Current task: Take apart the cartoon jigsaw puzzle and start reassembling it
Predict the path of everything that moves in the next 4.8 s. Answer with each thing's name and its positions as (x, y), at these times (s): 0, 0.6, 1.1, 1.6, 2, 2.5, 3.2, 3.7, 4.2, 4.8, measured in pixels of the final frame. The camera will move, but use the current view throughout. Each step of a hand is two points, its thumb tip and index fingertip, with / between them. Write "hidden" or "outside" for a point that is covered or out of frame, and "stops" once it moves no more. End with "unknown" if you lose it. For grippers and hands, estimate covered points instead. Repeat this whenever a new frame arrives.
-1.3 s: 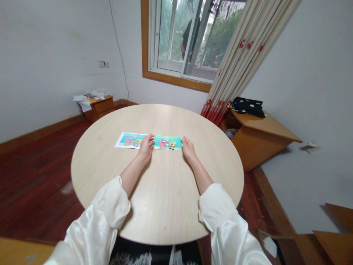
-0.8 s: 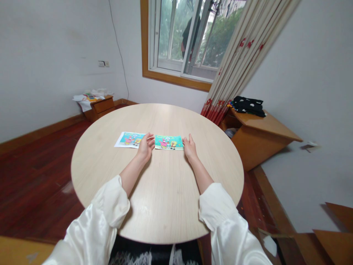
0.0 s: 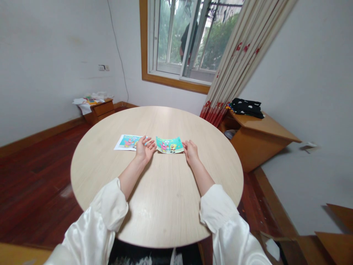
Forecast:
left hand: (145, 137)/(150, 138) (155, 141)/(157, 141) (155, 140)/(158, 141) (151, 138)/(159, 138) (149, 137)/(159, 137) (150, 135)/(161, 135) (149, 135)/(162, 136) (154, 135)/(164, 136) (161, 142)/(160, 138) (162, 143)/(159, 143)
right hand: (185, 141)/(189, 138) (176, 146)/(177, 145) (178, 142)/(179, 141) (180, 140)/(179, 141) (179, 142)/(177, 139) (179, 139)/(176, 138) (177, 140)/(172, 137) (172, 142)/(170, 137) (175, 144)/(173, 140) (171, 144)/(173, 145)

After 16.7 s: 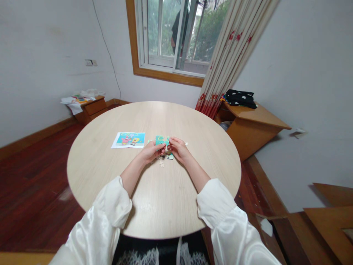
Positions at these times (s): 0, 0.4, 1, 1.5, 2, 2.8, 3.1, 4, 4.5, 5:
left hand: (168, 145)/(167, 146) (168, 145)/(164, 146) (165, 139)/(162, 144) (166, 140)/(162, 145) (162, 136)/(164, 140) (167, 143)/(165, 145) (166, 142)/(164, 144) (168, 141)/(163, 146) (163, 137)/(158, 143) (169, 143)/(166, 145)

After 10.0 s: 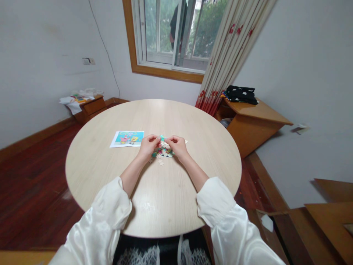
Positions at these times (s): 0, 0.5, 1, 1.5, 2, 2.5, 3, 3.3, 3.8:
left hand: (163, 136)/(159, 140) (165, 139)/(161, 142) (164, 138)/(160, 143) (164, 137)/(158, 142) (151, 130)/(149, 139) (154, 130)/(149, 142) (151, 128)/(152, 139) (153, 138)/(155, 138) (155, 144)/(158, 145)
right hand: (164, 139)/(167, 143) (161, 141)/(161, 140) (162, 140)/(163, 140) (166, 138)/(167, 138) (172, 134)/(172, 133) (171, 134)/(168, 133) (172, 134)/(169, 132) (173, 136)/(170, 135) (172, 139)/(167, 138)

